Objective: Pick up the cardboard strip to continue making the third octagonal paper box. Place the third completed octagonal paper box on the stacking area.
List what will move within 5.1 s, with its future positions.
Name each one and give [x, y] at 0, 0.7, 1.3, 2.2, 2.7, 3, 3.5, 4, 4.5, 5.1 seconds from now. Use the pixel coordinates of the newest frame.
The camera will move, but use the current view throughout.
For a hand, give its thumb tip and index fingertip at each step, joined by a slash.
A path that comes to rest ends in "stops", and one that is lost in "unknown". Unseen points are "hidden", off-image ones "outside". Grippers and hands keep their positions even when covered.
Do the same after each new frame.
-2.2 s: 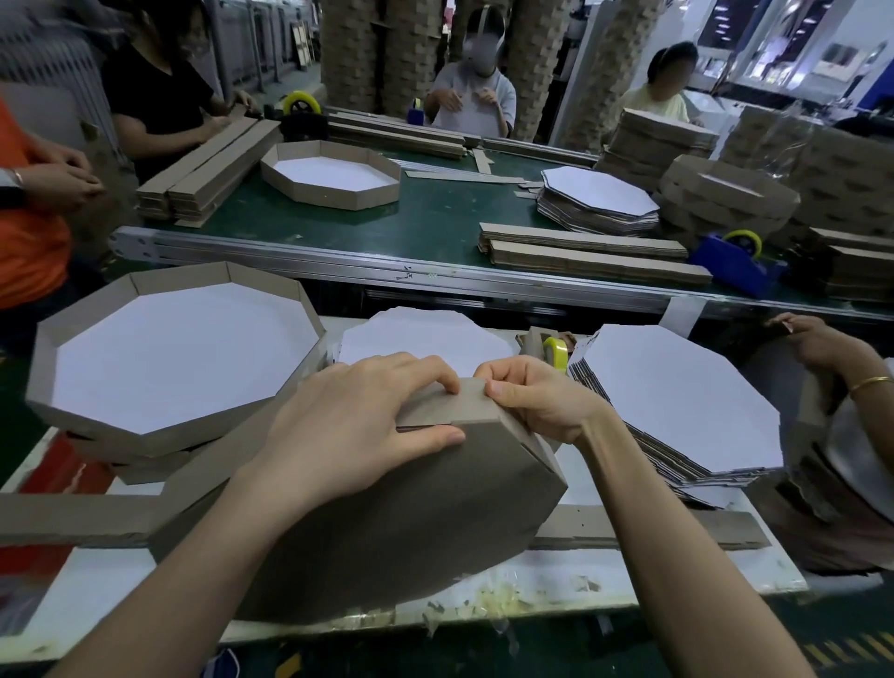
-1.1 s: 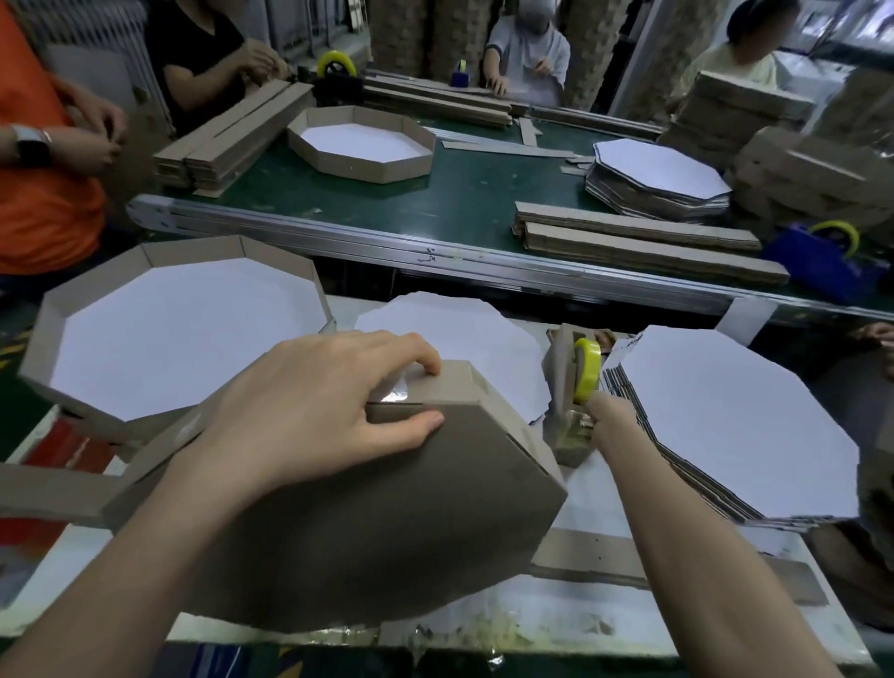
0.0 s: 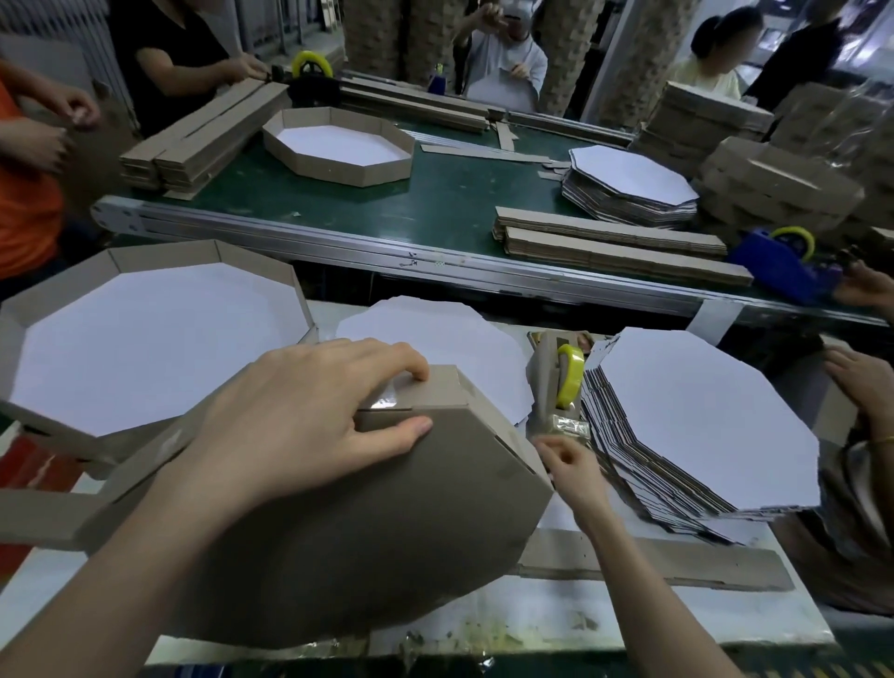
octagonal cardboard box: [342, 517] [302, 583] [303, 599] [315, 592] [312, 596] [305, 615] [274, 499] [117, 321] [133, 225] [141, 302]
left hand: [430, 417]/[423, 373] [395, 466]/[381, 349] [395, 479]/[426, 378] [385, 476]/[429, 415] [396, 474]/[434, 424] [397, 494]/[438, 445] [141, 393]/[131, 188] [12, 209]/[104, 252] outside/[2, 217] [6, 350]/outside
right hand: [540, 448]/[532, 447] [441, 401]/[413, 392] [457, 449]/[452, 421] [464, 410]/[438, 376] [458, 426]/[472, 452] [470, 493]/[456, 444] [390, 458]/[400, 355] [8, 440]/[185, 367] [327, 228]/[368, 218] [317, 334]/[301, 336]

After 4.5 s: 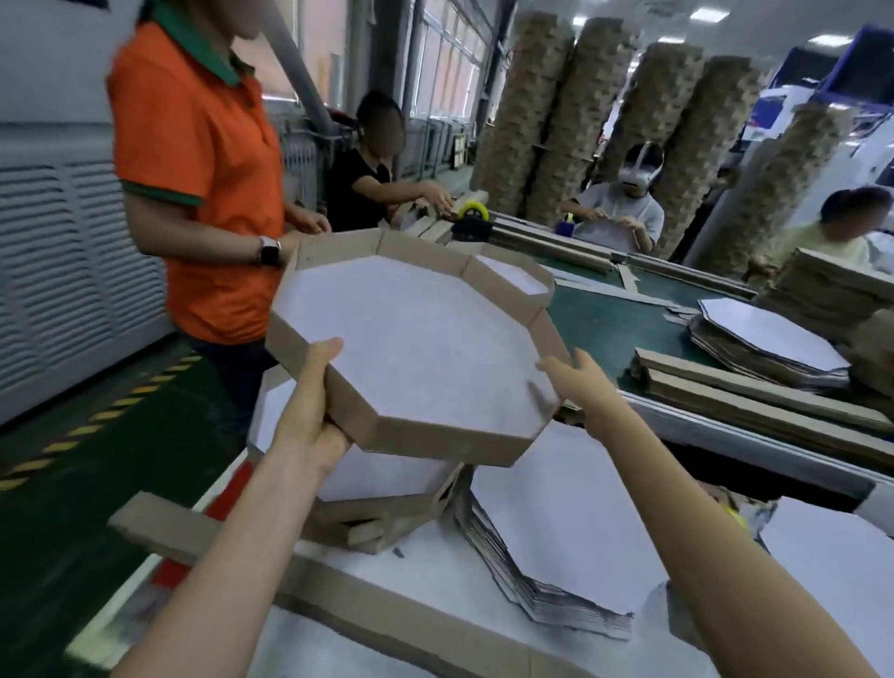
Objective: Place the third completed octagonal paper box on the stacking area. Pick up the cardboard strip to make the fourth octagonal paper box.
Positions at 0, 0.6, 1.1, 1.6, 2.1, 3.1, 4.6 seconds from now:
octagonal cardboard box: [416, 347] [372, 394] [376, 397] [377, 387] [369, 395] [365, 404] [365, 404]
creased cardboard strip: hidden hidden hidden hidden hidden [473, 627] [764, 538]
left hand: [352, 344]/[367, 339] [273, 414]/[257, 386] [284, 416]/[270, 382] [411, 478]/[422, 465] [390, 472]/[411, 474] [334, 456]/[350, 456] [580, 399]/[592, 398]
right hand: [537, 364]/[558, 355] [482, 440]/[473, 440] [470, 432]/[467, 430] [472, 431]/[462, 432] [462, 444]/[455, 450] [359, 604]/[381, 554] [701, 664]/[628, 674]

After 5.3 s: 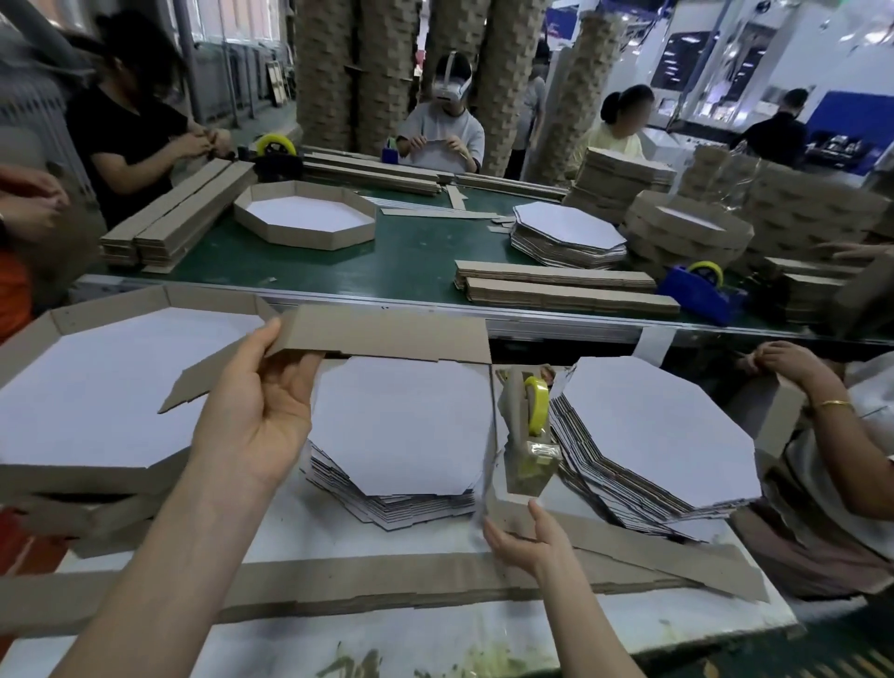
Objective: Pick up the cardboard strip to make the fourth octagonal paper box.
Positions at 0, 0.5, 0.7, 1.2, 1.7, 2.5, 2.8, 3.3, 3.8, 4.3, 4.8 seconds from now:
creased cardboard strip: [494, 426] [436, 449] [461, 471] [517, 456] [543, 460] [521, 466] [535, 467] [584, 466] [593, 465] [484, 471] [432, 461]
octagonal cardboard base sheet: [402, 424] [402, 424] [402, 424] [402, 424] [402, 424] [402, 424] [411, 416] [452, 367] [382, 463] [249, 605] [291, 598]
left hand: [283, 321]/[291, 317] [184, 309]/[189, 298] [238, 341]/[242, 334] [434, 349]/[441, 350] [559, 419]/[572, 360] [393, 504]/[411, 457] [389, 491]/[404, 476] [422, 350]/[430, 343] [386, 370]/[381, 346] [261, 522]/[275, 500] [302, 518]/[246, 476]
right hand: [515, 503]/[492, 520] [541, 506]/[556, 508] [589, 537]/[600, 542] [567, 375]/[549, 363] [431, 333]/[444, 304] [476, 370]/[483, 356] [501, 374]/[509, 362] [551, 360]/[555, 349] [542, 339]/[545, 294] [411, 387]/[416, 312] [353, 420]/[324, 401]

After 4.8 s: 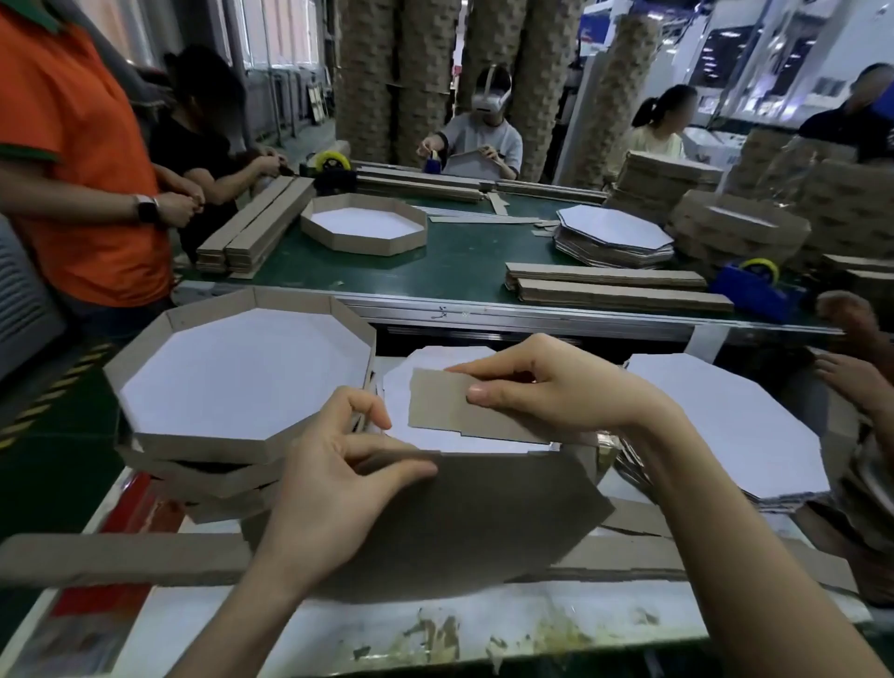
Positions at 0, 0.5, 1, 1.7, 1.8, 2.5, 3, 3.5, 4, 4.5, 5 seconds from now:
creased cardboard strip: [538, 426] [525, 464] [521, 453] [514, 451] [513, 451] [510, 439] [513, 421] [517, 434] [520, 430] [527, 414] [541, 390]
octagonal cardboard base sheet: [447, 520] [459, 529] [451, 503] [473, 487] [475, 485] [498, 493] [516, 476] [526, 480] [529, 479] [533, 480] [584, 408]
left hand: [433, 469]/[392, 431] [453, 500]/[392, 446] [443, 489]/[392, 438] unknown
right hand: [470, 390]/[440, 376] [458, 432]/[435, 417] [461, 423]/[438, 409] unknown

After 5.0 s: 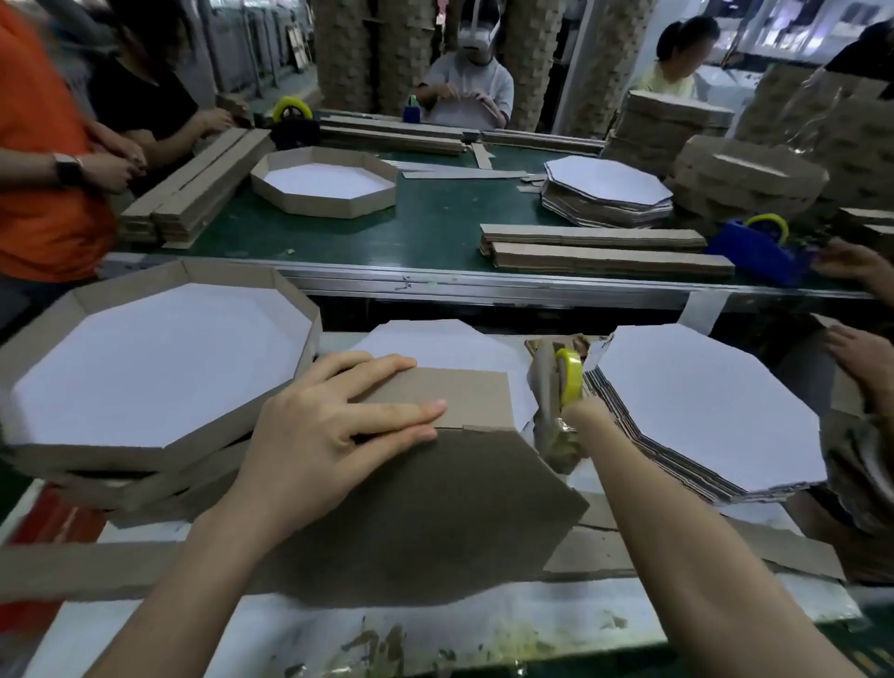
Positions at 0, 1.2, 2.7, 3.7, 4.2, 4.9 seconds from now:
creased cardboard strip: [461, 397] [467, 397] [412, 459] [417, 449] [426, 444] [426, 443]
octagonal cardboard base sheet: [405, 510] [411, 517] [317, 642] [339, 604] [355, 584] [369, 584]
left hand: [422, 423]/[439, 393] [427, 422]/[437, 397] [378, 505]/[384, 454] [363, 493]/[385, 433] [366, 491]/[393, 439] [405, 482]/[400, 435]
right hand: [569, 422]/[575, 420] [557, 457]/[552, 464] [400, 482]/[434, 407] [399, 494]/[445, 397] [482, 413]/[480, 360] [452, 412]/[428, 393]

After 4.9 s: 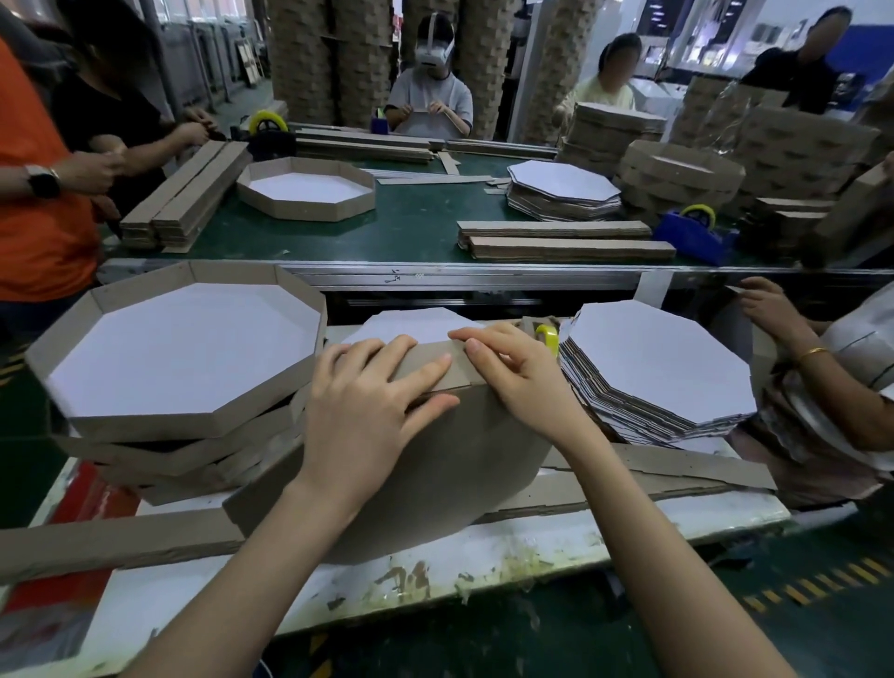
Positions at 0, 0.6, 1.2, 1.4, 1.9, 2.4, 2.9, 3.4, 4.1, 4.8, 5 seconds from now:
creased cardboard strip: [454, 366] [450, 366] [445, 355] [422, 359] [396, 382] [408, 383] [433, 390] [452, 382] [474, 348] [475, 328] [475, 329]
octagonal cardboard base sheet: [419, 472] [424, 476] [421, 445] [427, 463] [420, 484] [410, 478] [414, 479] [431, 479] [446, 437] [450, 413] [449, 415]
left hand: [445, 389]/[434, 362] [454, 424]/[413, 329] [434, 395]/[374, 338] [401, 414]/[350, 361] [373, 437]/[334, 379] [402, 417]/[378, 351] [416, 409]/[426, 377] [454, 402]/[460, 374] [454, 364]/[464, 340] [454, 342]/[461, 322] [456, 341]/[463, 324]
right hand: [471, 343]/[450, 332] [471, 344]/[449, 331] [475, 324]/[484, 346] [447, 334]/[443, 341] [418, 364]/[424, 368] [428, 354]/[442, 372] [422, 365]/[439, 381] [459, 345]/[485, 375] [545, 373]/[542, 366] [557, 367]/[554, 371] [561, 380]/[557, 386]

